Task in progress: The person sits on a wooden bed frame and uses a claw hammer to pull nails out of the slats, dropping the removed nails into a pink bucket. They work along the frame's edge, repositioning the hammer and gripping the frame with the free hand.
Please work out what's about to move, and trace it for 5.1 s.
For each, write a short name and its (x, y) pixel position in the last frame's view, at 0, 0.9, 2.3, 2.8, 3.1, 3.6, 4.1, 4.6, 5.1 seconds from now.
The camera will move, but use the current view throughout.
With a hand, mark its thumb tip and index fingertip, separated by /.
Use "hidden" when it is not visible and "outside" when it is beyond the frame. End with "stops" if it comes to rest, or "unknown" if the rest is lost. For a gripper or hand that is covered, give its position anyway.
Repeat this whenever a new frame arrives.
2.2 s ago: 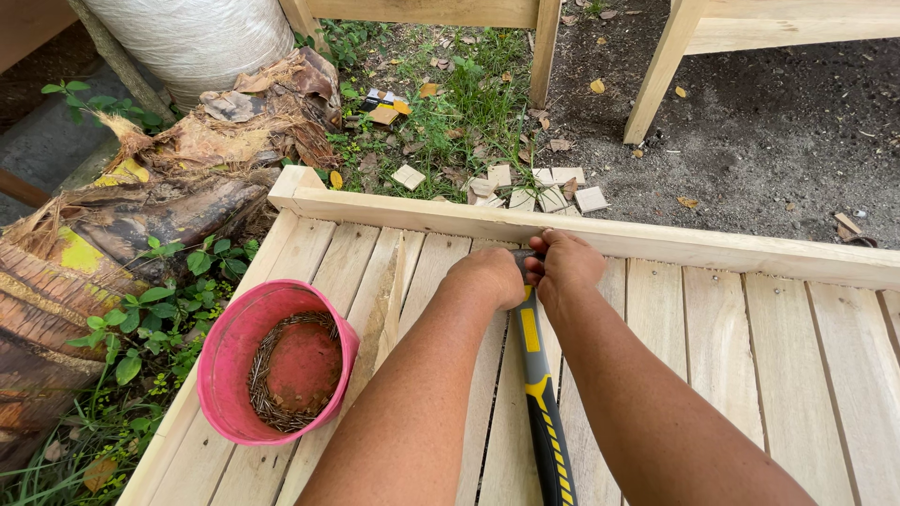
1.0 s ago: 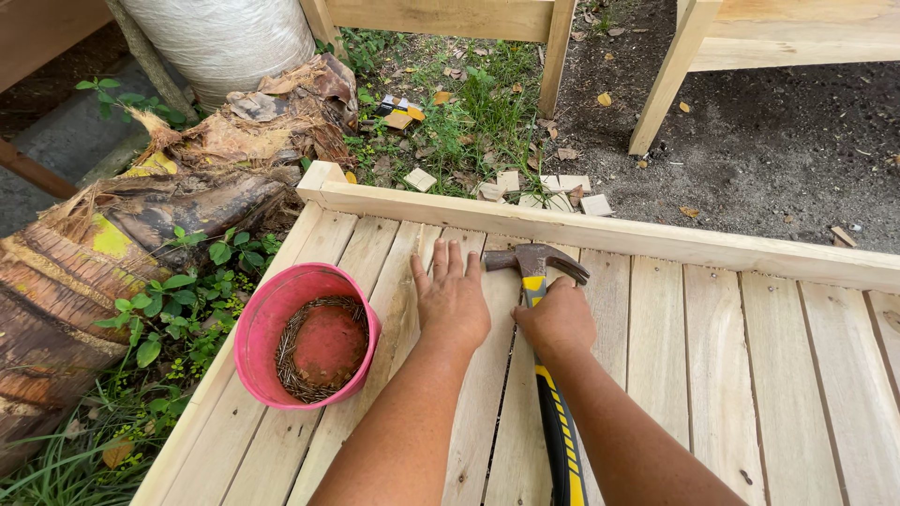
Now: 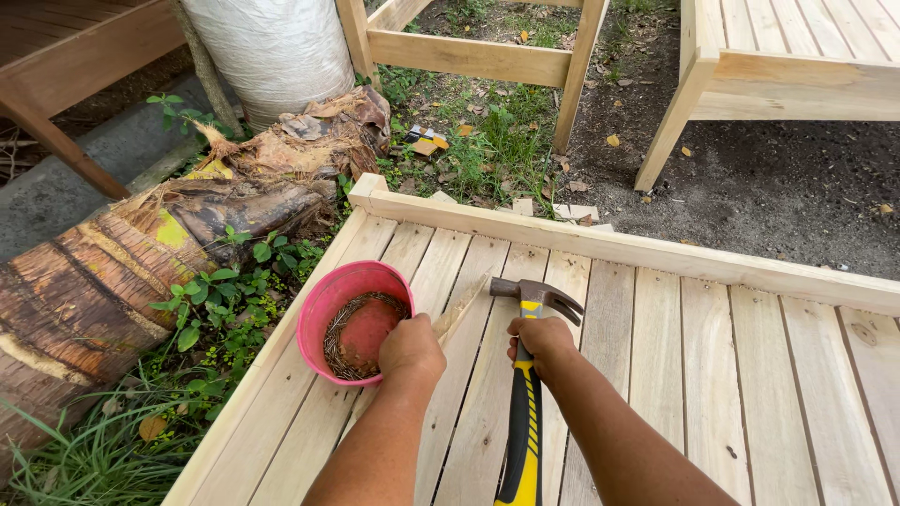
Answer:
pink bucket of nails: (354, 323) (292, 374) outside outside outside outside hidden hidden hidden
yellow and black claw hammer: (526, 382) (474, 396) outside outside outside outside hidden hidden hidden
tapered wooden wedge: (447, 320) (419, 355) outside hidden outside hidden hidden hidden hidden
left hand: (426, 348)/(425, 333) (419, 374)/(413, 347) outside outside outside outside unknown
right hand: (510, 328)/(514, 332) (490, 308)/(490, 313) outside outside outside outside unknown

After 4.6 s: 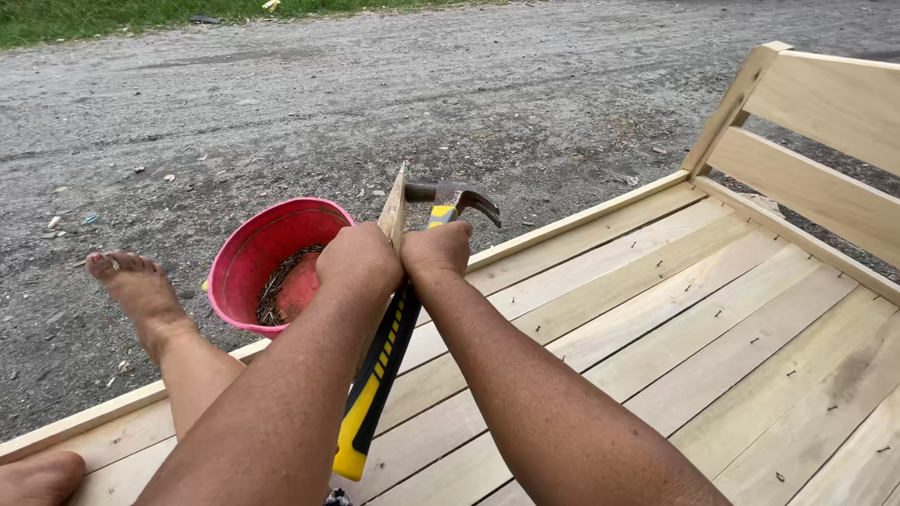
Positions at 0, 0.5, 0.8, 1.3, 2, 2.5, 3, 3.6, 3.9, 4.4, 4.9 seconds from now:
pink bucket of nails: (277, 266) (365, 280) (445, 293) (454, 287) (550, 306) (600, 314) (595, 331) (590, 330) (586, 322) (593, 315) (603, 325)
yellow and black claw hammer: (398, 318) (457, 340) (524, 368) (545, 390) (648, 484) (696, 423) outside outside (721, 496) (737, 482) (740, 481)
tapered wooden wedge: (390, 228) (459, 257) (535, 280) (546, 306) (574, 366) (598, 376) (572, 388) (560, 393) (562, 385) (566, 377) (586, 408)
left hand: (382, 257)/(376, 252) (451, 284)/(443, 281) (523, 304)/(516, 301) (523, 336)/(516, 320) (578, 373)/(586, 368) (611, 376)/(616, 379) (601, 393)/(608, 393) (590, 400)/(601, 393) (602, 393)/(608, 384) (609, 381)/(628, 374) (606, 413)/(611, 401)
right hand: (410, 239)/(449, 234) (480, 272)/(510, 270) (552, 304)/(581, 308) (572, 330)/(601, 337) (653, 414)/(666, 417) (680, 419)/(702, 432) (645, 443)/(714, 438) (645, 453)/(700, 429) (655, 440)/(702, 414) (662, 432)/(707, 401) (672, 445)/(716, 402)

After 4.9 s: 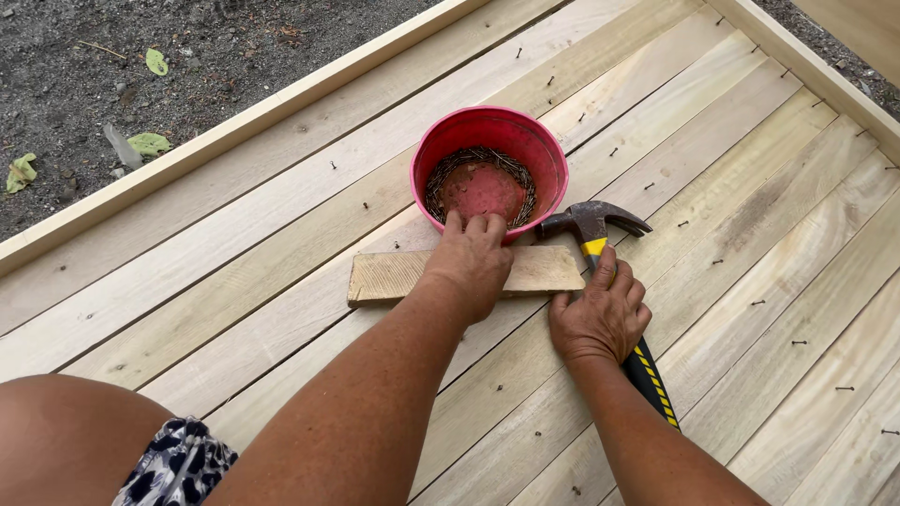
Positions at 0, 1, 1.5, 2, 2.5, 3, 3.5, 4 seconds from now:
pink bucket of nails: (488, 174) (521, 228) (558, 186) (544, 158) (542, 161) (545, 171) (542, 194) (567, 200)
yellow and black claw hammer: (622, 320) (666, 428) (640, 427) (613, 399) (595, 400) (600, 404) (603, 405) (532, 444)
tapered wooden wedge: (467, 274) (512, 332) (515, 287) (488, 253) (480, 254) (485, 262) (460, 260) (487, 249)
left hand: (487, 279)/(496, 263) (584, 345)/(584, 315) (558, 335)/(575, 291) (533, 283)/(536, 269) (520, 284)/(525, 265) (528, 294)/(538, 280) (496, 286)/(512, 288) (515, 275)/(531, 286)
right hand: (563, 292)/(613, 245) (609, 363)/(645, 330) (565, 357)/(614, 337) (539, 332)/(590, 309) (527, 334)/(573, 313) (566, 362)/(608, 356) (574, 372)/(600, 367) (518, 410)/(523, 413)

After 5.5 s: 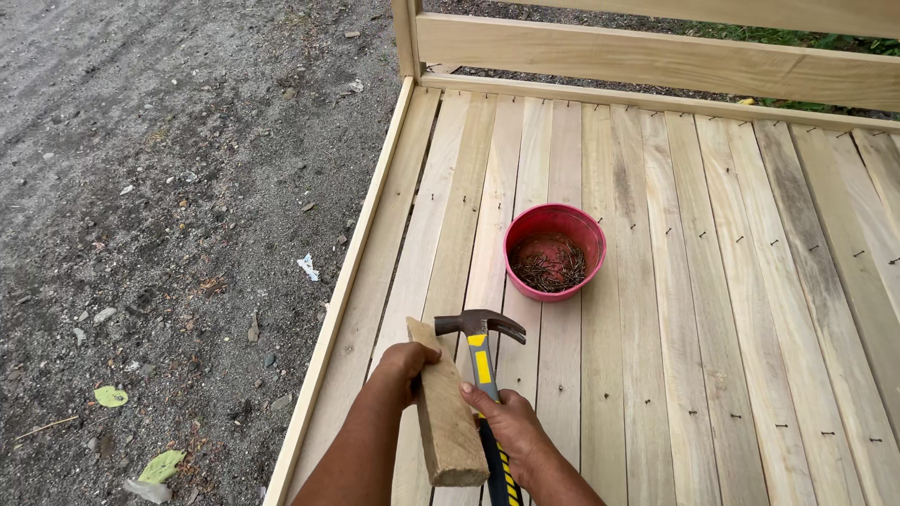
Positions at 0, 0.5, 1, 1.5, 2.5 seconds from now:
yellow and black claw hammer: (491, 415) (479, 404) (511, 404) (517, 397) (521, 399)
tapered wooden wedge: (444, 405) (432, 374) (396, 306) (387, 292) (412, 264)
left hand: (436, 352)/(432, 363) (443, 362)/(421, 345) (378, 284)/(378, 273) (366, 273)/(361, 262) (415, 224)/(405, 204)
right hand: (465, 382)/(473, 403) (455, 365)/(461, 378) (498, 368)/(496, 374) (500, 379)/(500, 386) (498, 369)/(497, 373)

